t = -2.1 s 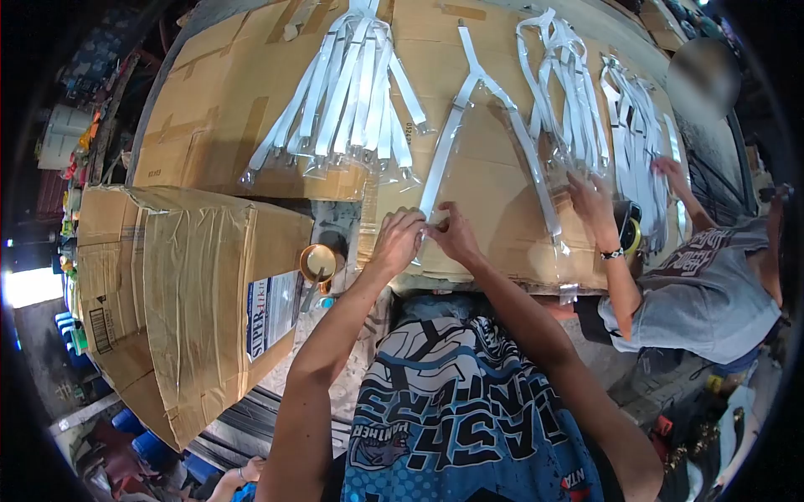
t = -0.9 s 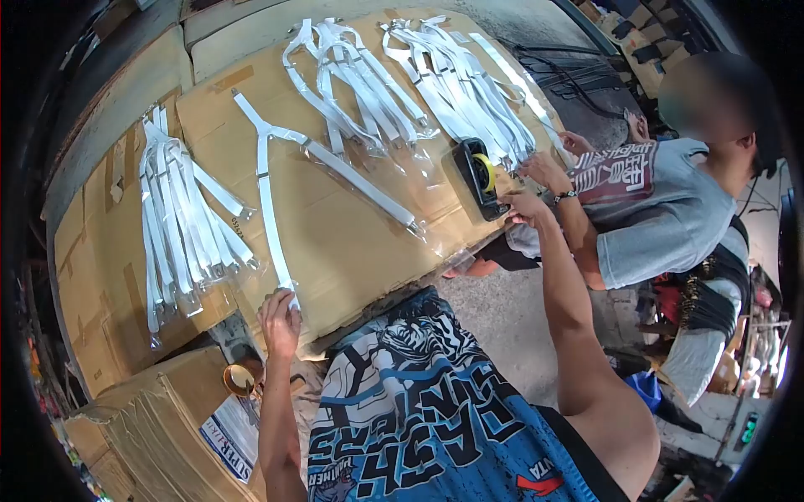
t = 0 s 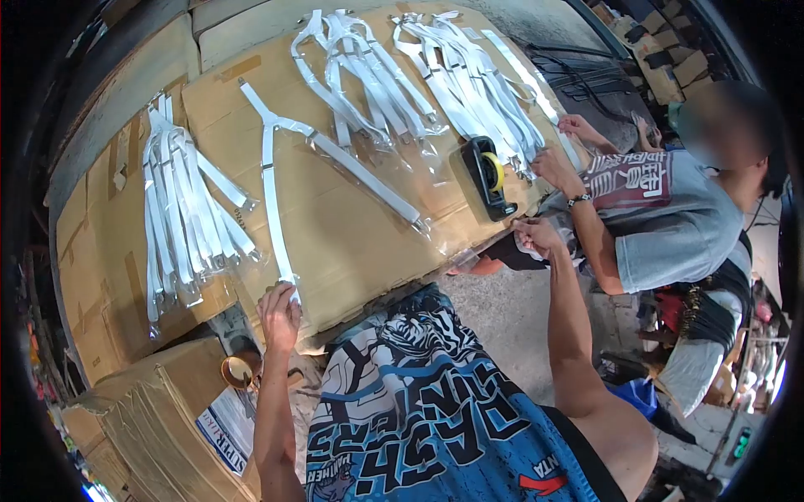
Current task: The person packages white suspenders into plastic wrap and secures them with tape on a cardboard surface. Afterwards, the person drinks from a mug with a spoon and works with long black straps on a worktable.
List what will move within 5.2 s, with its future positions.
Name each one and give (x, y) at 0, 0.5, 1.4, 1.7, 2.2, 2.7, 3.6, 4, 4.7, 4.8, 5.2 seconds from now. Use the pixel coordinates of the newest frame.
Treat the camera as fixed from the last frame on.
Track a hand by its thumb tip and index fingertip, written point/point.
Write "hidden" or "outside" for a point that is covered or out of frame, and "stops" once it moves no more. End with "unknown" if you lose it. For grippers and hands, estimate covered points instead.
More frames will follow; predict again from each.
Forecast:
left hand: (293, 302)/(293, 290) (291, 304)/(289, 291) (290, 310)/(288, 292) (290, 309)/(288, 293) (291, 307)/(289, 295) (288, 309)/(287, 294) (294, 305)/(289, 288) (297, 307)/(292, 295) (294, 299)/(261, 293) (296, 297)/(262, 294) (303, 297)/(268, 292)
right hand: (514, 223)/(514, 228) (470, 256)/(472, 257) (286, 276)/(274, 269) (288, 279)/(273, 267) (289, 276)/(275, 243) (285, 271)/(287, 240) (287, 270)/(291, 244) (283, 267)/(294, 249) (379, 270)/(383, 256) (374, 268)/(381, 258) (377, 266)/(387, 268)

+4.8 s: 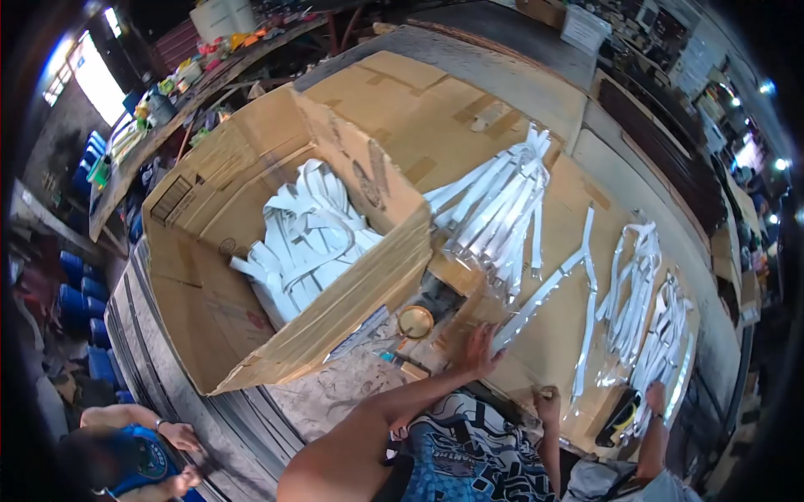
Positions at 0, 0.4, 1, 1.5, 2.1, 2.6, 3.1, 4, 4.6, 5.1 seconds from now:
left hand: (504, 349)/(496, 322) (505, 355)/(500, 326) (498, 356)/(499, 331) (488, 334)/(491, 330) (494, 326)/(492, 326) (495, 321)/(489, 327) (496, 322)/(489, 327) (522, 347)/(522, 339) (530, 343)/(532, 334) (556, 303)/(558, 294)
right hand: (534, 390)/(541, 390) (537, 391)/(538, 398) (596, 334)/(614, 319) (610, 292)/(629, 276) (552, 384)/(556, 381) (557, 381)/(558, 380) (555, 379)/(556, 379) (569, 420)/(573, 421) (583, 388)/(587, 388) (570, 379)/(576, 381)

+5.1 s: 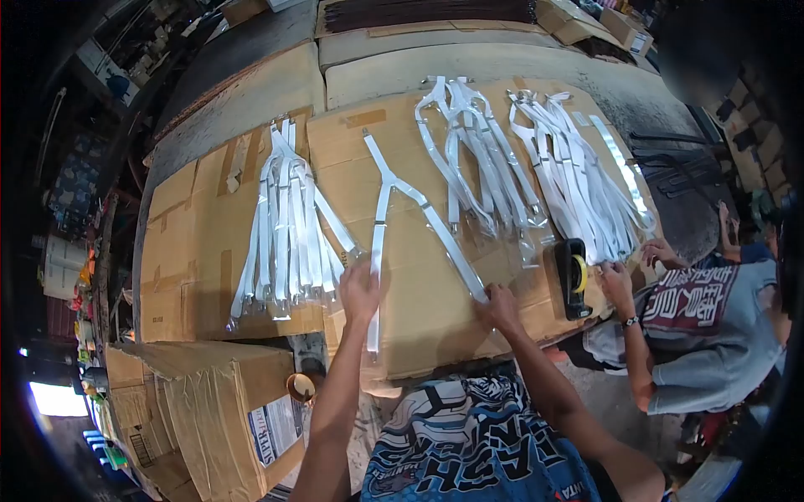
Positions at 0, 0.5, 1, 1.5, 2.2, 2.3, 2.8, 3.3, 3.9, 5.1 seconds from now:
left hand: (373, 274)/(368, 265) (403, 179)/(396, 175) (396, 181)/(392, 177) (438, 260)/(429, 241) (380, 326)/(369, 310) (378, 326)/(367, 310) (458, 331)/(446, 300) (484, 336)/(482, 312) (488, 333)/(485, 306) (480, 342)/(470, 315)
right hand: (476, 301)/(488, 292) (476, 300)/(486, 296) (474, 302)/(476, 309) (513, 324)/(505, 326) (484, 307)/(495, 287) (482, 305)/(491, 285) (468, 321)/(479, 297) (502, 335)/(502, 330) (510, 341)/(510, 337) (493, 313)/(496, 311)

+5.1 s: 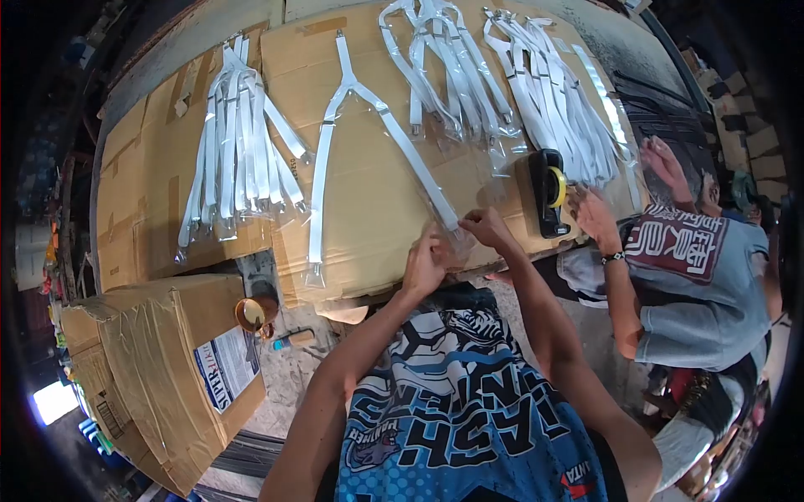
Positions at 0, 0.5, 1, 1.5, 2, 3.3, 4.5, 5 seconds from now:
left hand: (445, 255)/(433, 223) (446, 230)/(444, 214) (446, 223)/(442, 210) stops
right hand: (459, 223)/(463, 222) (452, 218)/(464, 219) (451, 215)/(463, 217) (454, 214)/(465, 212) (563, 220)/(569, 220) (564, 238)/(563, 240) (453, 200)/(452, 176) (443, 196)/(451, 181)

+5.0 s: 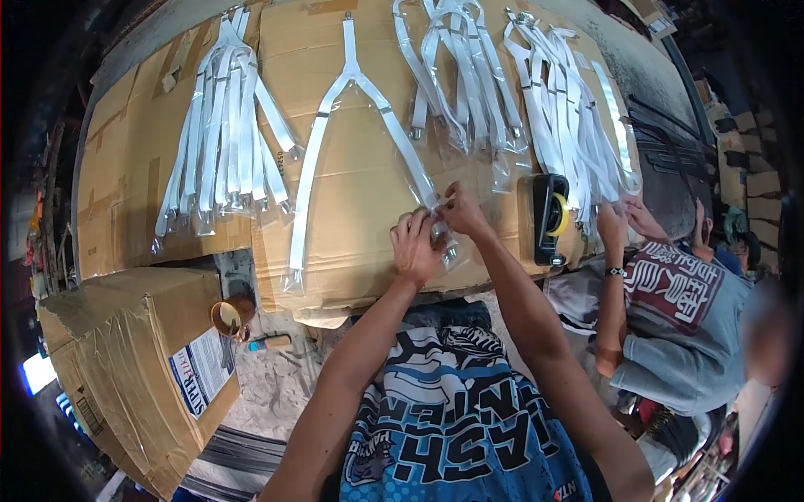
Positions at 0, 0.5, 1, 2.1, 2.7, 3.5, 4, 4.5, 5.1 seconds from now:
white Y-shaped suspenders in clear plastic sleeves: (352, 72) (351, 72) (352, 72) (347, 65) (349, 64) (349, 61) hidden hidden (259, 46)
left hand: (442, 239)/(437, 220) (442, 239)/(435, 221) (433, 210)/(423, 203) (432, 205)/(419, 199) (422, 181)/(408, 176) (353, 61)/(344, 65) unknown
right hand: (438, 208)/(448, 193) (435, 212)/(460, 202) (451, 208)/(466, 217) (439, 213)/(463, 216) (451, 206)/(462, 215) (351, 71)/(358, 61) outside unknown

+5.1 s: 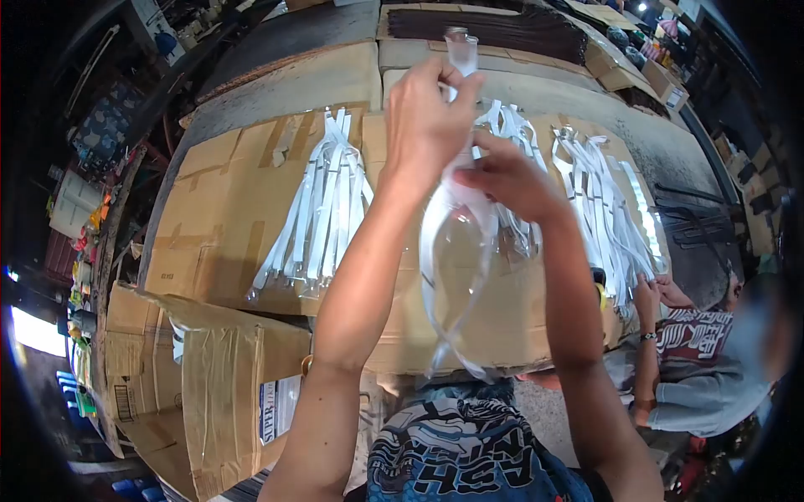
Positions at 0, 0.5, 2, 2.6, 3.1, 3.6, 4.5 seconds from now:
white Y-shaped suspenders in clear plastic sleeves: (460, 182) (448, 182) (447, 208) (439, 203) (439, 198) (447, 196) (453, 200)
left hand: (483, 80)/(456, 82) (446, 295)/(422, 288) (428, 305)/(415, 285) (437, 211)/(431, 197) (433, 211)/(435, 205) (437, 204)/(440, 201) (463, 277)/(462, 267)
right hand: (458, 175)/(452, 152) (441, 180)/(442, 182) (462, 228)/(470, 219) (428, 186)/(432, 186) (448, 201)/(442, 197) (448, 205)/(447, 205) (683, 248)/(682, 250)

